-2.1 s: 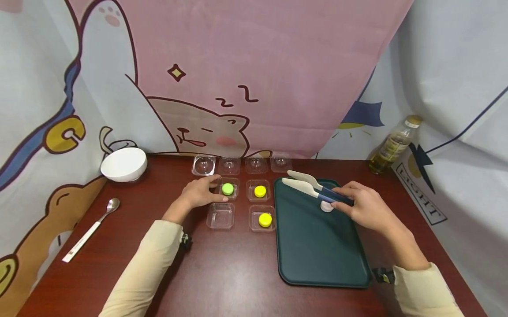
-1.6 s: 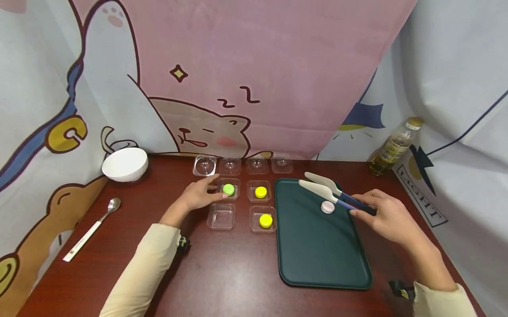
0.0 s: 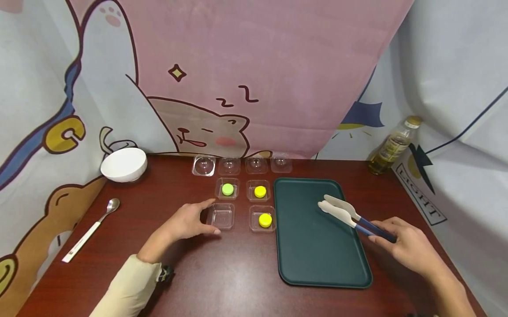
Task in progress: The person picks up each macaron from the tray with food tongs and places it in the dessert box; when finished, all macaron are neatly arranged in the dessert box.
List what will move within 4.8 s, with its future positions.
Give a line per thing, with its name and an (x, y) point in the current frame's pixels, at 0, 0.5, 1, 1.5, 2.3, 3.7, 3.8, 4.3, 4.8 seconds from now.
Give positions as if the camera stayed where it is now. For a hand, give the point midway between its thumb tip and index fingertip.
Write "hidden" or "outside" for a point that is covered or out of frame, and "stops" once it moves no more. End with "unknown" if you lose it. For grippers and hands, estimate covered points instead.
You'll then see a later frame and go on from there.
blue food tongs with cream tips: (375, 232) (376, 231) (376, 232) (374, 229) (341, 215) (283, 219) (281, 219) (275, 222) (272, 222)
pale pink macaron: (325, 207) (325, 207) (328, 206) (324, 203) (288, 194) (231, 213) (230, 213) (226, 217) (223, 217)
right hand: (376, 232) (378, 233) (379, 235) (376, 231) (346, 217) (286, 221) (284, 220) (277, 224) (272, 224)

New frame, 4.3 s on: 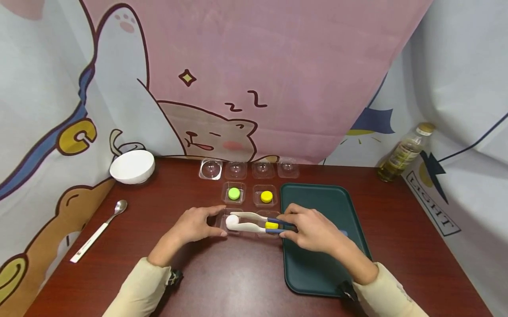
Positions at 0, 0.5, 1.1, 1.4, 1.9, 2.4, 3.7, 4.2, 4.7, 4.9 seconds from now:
blue food tongs with cream tips: (282, 227) (279, 227) (278, 228) (278, 229) (298, 211) (339, 202) (387, 208) (382, 211) (379, 214) (377, 215)
right hand: (284, 230) (279, 230) (278, 230) (279, 230) (302, 214) (345, 204) (389, 206) (385, 206) (380, 213) (379, 215)

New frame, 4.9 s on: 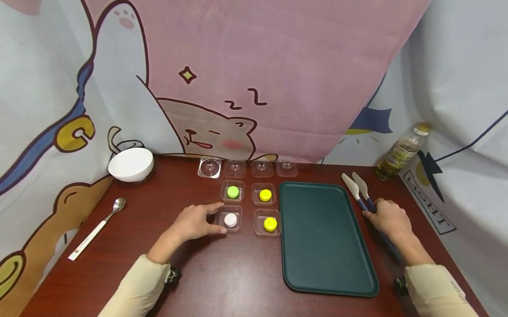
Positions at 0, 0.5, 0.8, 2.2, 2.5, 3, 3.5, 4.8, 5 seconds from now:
clear plastic dessert box lid: (287, 168) (287, 168) (287, 168) (287, 168) (287, 168) (286, 167) (294, 166) (265, 178) (261, 181)
right hand: (377, 214) (376, 206) (371, 191) (305, 171) (303, 170) (302, 169) (310, 168) (283, 180) (281, 181)

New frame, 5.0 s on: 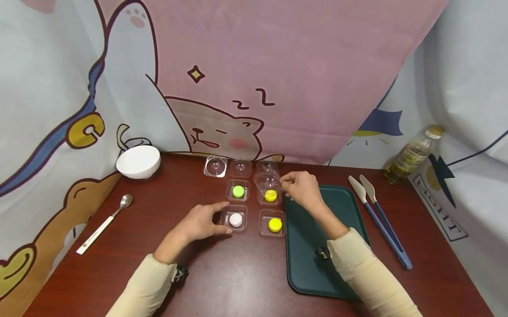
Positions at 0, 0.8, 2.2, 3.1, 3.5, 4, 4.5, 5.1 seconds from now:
clear plastic dessert box lid: (268, 181) (259, 182) (243, 190) (235, 210) (235, 213) stops
left hand: (235, 217) (234, 198) (243, 199) (235, 207) (235, 211) (234, 214) stops
right hand: (287, 182) (276, 183) (261, 186) (251, 209) (249, 214) (248, 217) stops

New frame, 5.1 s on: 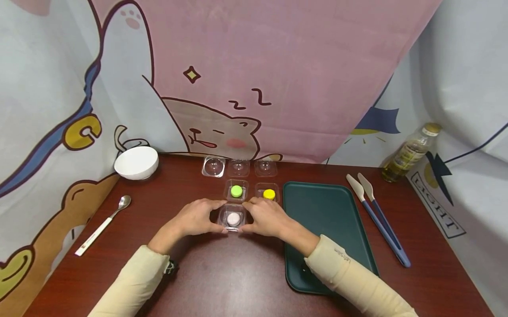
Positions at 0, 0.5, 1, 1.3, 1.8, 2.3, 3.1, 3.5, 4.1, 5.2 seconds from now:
left hand: (232, 217) (232, 217) (231, 218) (231, 218) (231, 217) (230, 217) (226, 190) (229, 189) (231, 189) (235, 189)
right hand: (246, 219) (246, 219) (245, 220) (245, 220) (246, 220) (248, 220) (273, 175) (289, 162) (288, 165) (282, 167)

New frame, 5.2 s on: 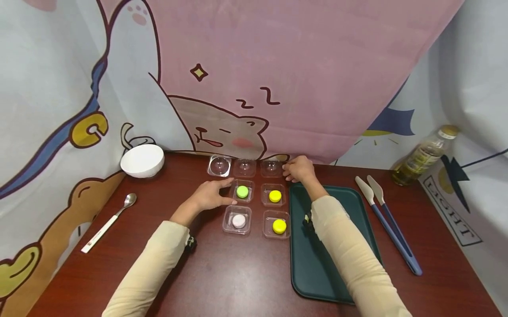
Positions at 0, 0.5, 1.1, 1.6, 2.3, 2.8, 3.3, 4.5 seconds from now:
clear plastic dessert box lid: (271, 168) (271, 168) (272, 167) (272, 168) (263, 168) (262, 165) (259, 166) (252, 167)
left hand: (241, 190) (242, 189) (243, 190) (243, 189) (243, 189) (243, 189) (241, 169) (249, 170)
right hand: (289, 168) (287, 167) (288, 165) (289, 165) (280, 166) (278, 169) (275, 167) (266, 170)

